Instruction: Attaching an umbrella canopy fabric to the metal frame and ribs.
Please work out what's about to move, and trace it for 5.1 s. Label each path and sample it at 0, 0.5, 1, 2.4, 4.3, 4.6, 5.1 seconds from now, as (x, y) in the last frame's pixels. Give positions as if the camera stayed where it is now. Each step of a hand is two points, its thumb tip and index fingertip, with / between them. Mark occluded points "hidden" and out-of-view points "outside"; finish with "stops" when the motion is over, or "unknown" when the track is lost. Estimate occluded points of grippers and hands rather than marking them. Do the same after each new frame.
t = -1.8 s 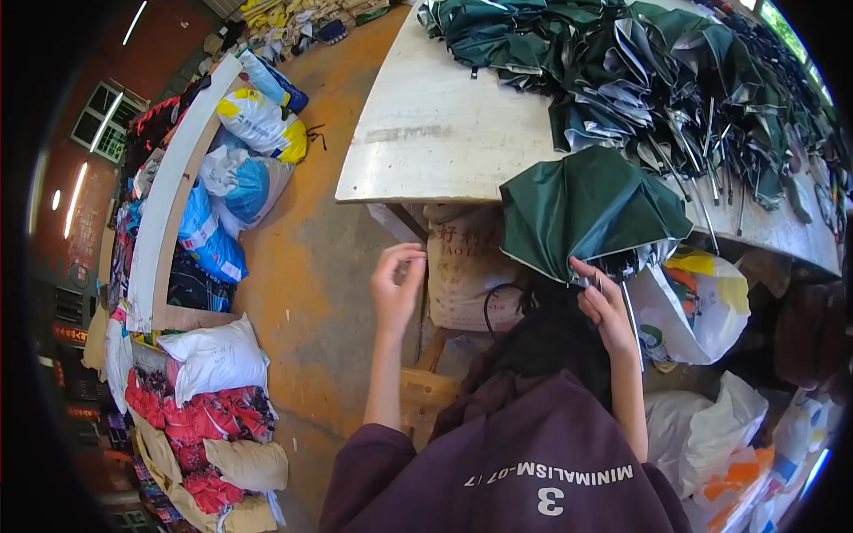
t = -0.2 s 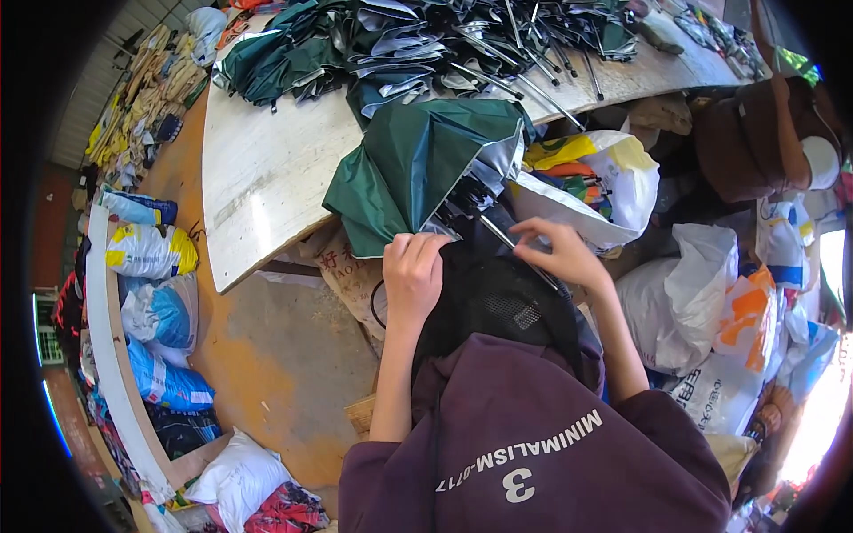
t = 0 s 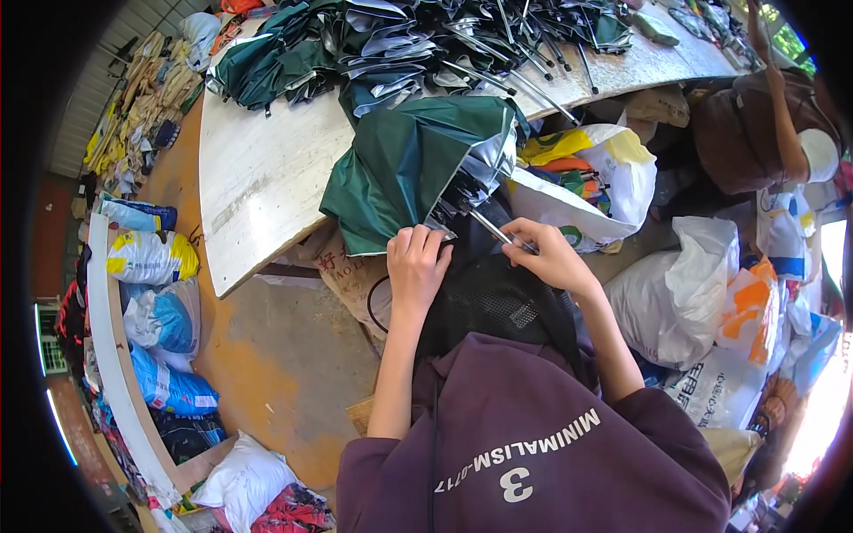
small metal thread snips: (524, 244) (528, 249) (450, 256) (449, 252) (433, 235) stops
left hand: (442, 243)/(442, 236) (419, 250)/(416, 250) (426, 258)/(422, 250) (415, 248)/(415, 247) (421, 254)/(421, 251) stops
right hand: (507, 251)/(501, 240) (521, 249)/(516, 229) (448, 265)/(433, 246) (448, 259)/(441, 238) (448, 238)/(442, 221) stops

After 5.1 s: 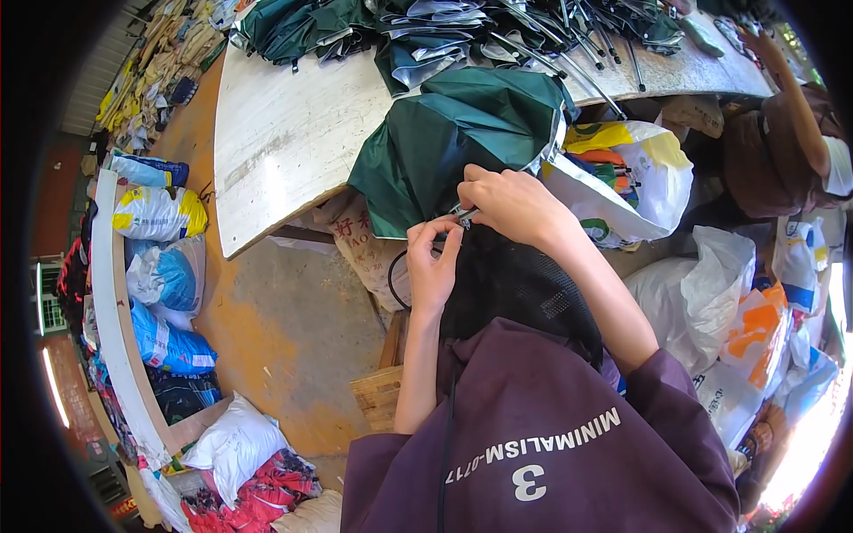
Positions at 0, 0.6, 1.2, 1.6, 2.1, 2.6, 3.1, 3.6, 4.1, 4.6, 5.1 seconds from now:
small metal thread snips: (465, 213) (470, 215) (470, 218) (499, 231) (566, 236) (568, 239) (560, 238) (562, 243) (560, 247) (539, 264) (523, 252)
left hand: (458, 232)/(457, 229) (464, 235)/(463, 234) (470, 238)/(468, 237) (470, 241)/(467, 240) (454, 246)/(454, 244) (363, 305)/(359, 293) (480, 235)/(477, 223) (471, 236)/(465, 234) (461, 232)/(455, 217) (444, 239)/(440, 228) (438, 240)/(436, 233)
right hand: (482, 215)/(480, 205) (484, 217)/(481, 207) (484, 206)/(485, 204) (512, 238)/(507, 220) (551, 239)/(552, 230) (550, 240)/(540, 236) (548, 244)/(537, 237) (550, 251)/(544, 242) (549, 253)/(545, 243) (532, 272)/(532, 257) (522, 270)/(523, 237)

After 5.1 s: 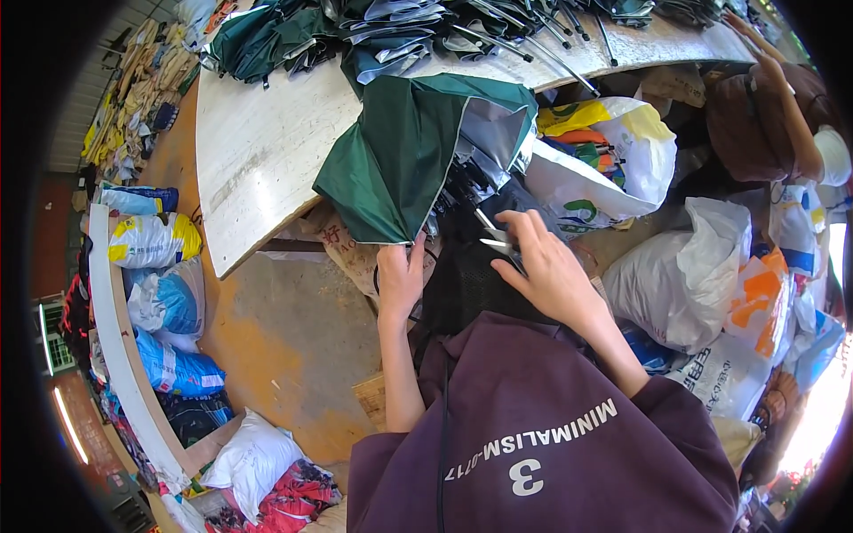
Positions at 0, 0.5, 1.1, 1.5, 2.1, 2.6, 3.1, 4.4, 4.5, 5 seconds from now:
small metal thread snips: (503, 243) hidden hidden hidden hidden (505, 233) (509, 237) (496, 214) (495, 215) (493, 229)
left hand: (419, 239)/(418, 231) (423, 240)/(417, 231) (423, 245)/(417, 230) (418, 245)/(413, 231) (419, 247)/(417, 234) (420, 246)/(419, 235) (435, 264)/(432, 256) (347, 315)/(339, 300) (368, 304)/(364, 292) (438, 216)/(458, 197)
right hand: (503, 261)/(501, 227) (456, 242)/(452, 231) (455, 244)/(455, 235) (451, 242)/(451, 235) (456, 242)/(461, 236) (499, 245)/(503, 223) (503, 247)/(506, 237) (506, 222)/(505, 201) (502, 224)/(502, 204) (503, 238)/(503, 217)

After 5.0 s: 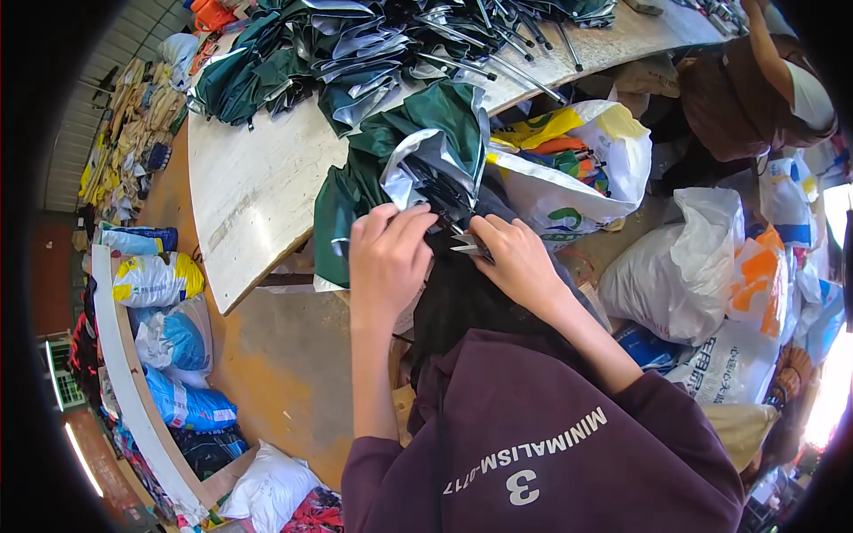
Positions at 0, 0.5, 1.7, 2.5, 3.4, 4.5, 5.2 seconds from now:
small metal thread snips: (472, 247) (471, 249) (408, 212) (395, 253) (384, 262) (388, 251) (402, 237)
left hand: (415, 241)/(431, 221) (394, 254)/(407, 237) (351, 250)/(353, 247) (349, 262)/(347, 267) (353, 275)/(350, 271) (312, 309)/(312, 307) (356, 310)/(314, 285)
right hand: (483, 255)/(480, 234) (474, 263)/(473, 239) (401, 227)/(376, 214) (391, 267)/(372, 242) (394, 273)/(385, 250) (379, 261)/(373, 249) (380, 254)/(363, 241)

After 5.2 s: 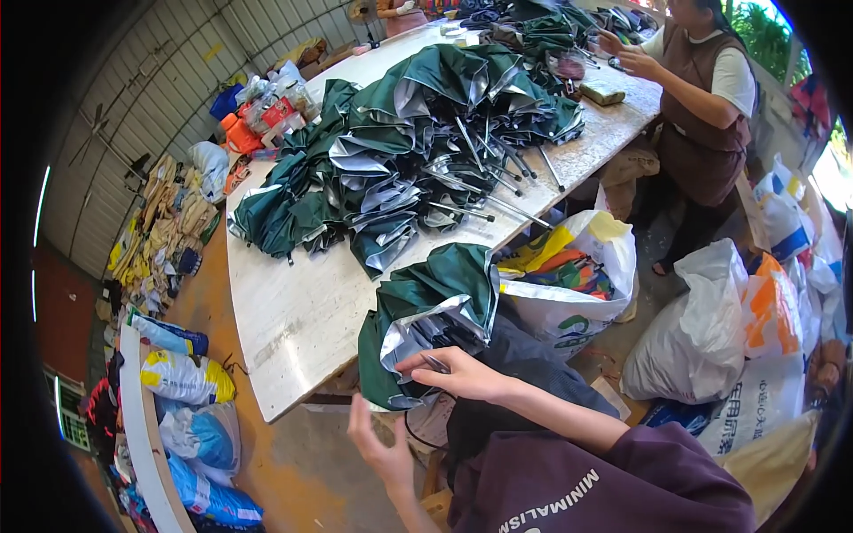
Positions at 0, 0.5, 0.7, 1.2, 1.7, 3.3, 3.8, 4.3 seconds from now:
small metal thread snips: (433, 364) (508, 356) (510, 378) (520, 358) (524, 363) (462, 380) stops
left hand: (398, 423)/(363, 402) (408, 361)/(412, 350) (413, 362)/(421, 351) (396, 363)/(397, 354) (429, 392)/(426, 385) unknown
right hand: (417, 378)/(402, 368) (497, 361)/(489, 341) (503, 387)/(496, 368) (514, 371)/(504, 355) (520, 373)/(511, 358) (448, 395)/(447, 390) stops

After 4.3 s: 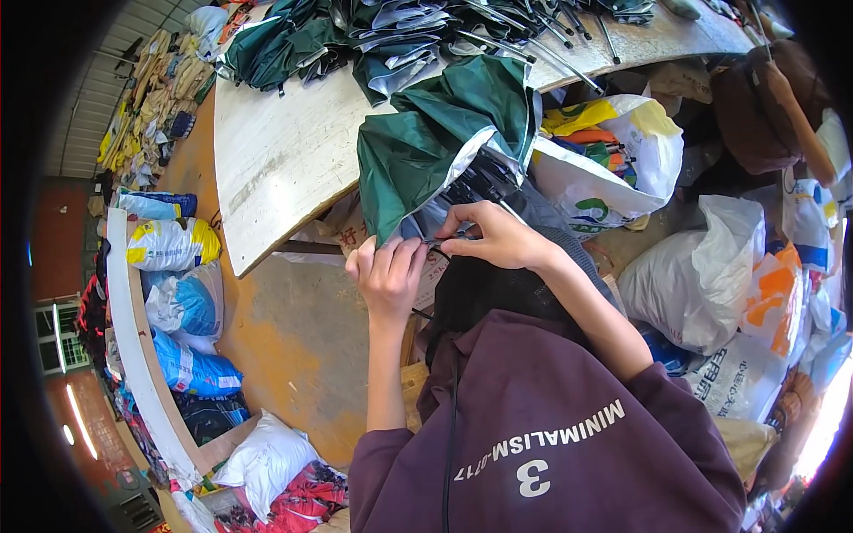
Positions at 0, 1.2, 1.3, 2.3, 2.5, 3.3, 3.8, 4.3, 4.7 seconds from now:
small metal thread snips: (465, 231) (537, 216) (485, 240) (470, 227) (489, 226) (488, 229) (495, 225) (538, 222) (521, 207)
left hand: (417, 246)/(414, 241) (449, 231)/(447, 231) (447, 238)/(443, 235) (445, 240)/(441, 234) (447, 240)/(441, 236) (444, 241)/(440, 237) (444, 242)/(440, 238) (447, 239)/(444, 234) (451, 236)/(446, 229)
right hand: (445, 248)/(446, 243) (532, 231)/(527, 208) (491, 245)/(481, 222) (468, 239)/(467, 223) (475, 238)/(479, 226) (469, 242)/(469, 235) (479, 235)/(479, 231) (534, 221)/(527, 203) (499, 220)/(485, 201)

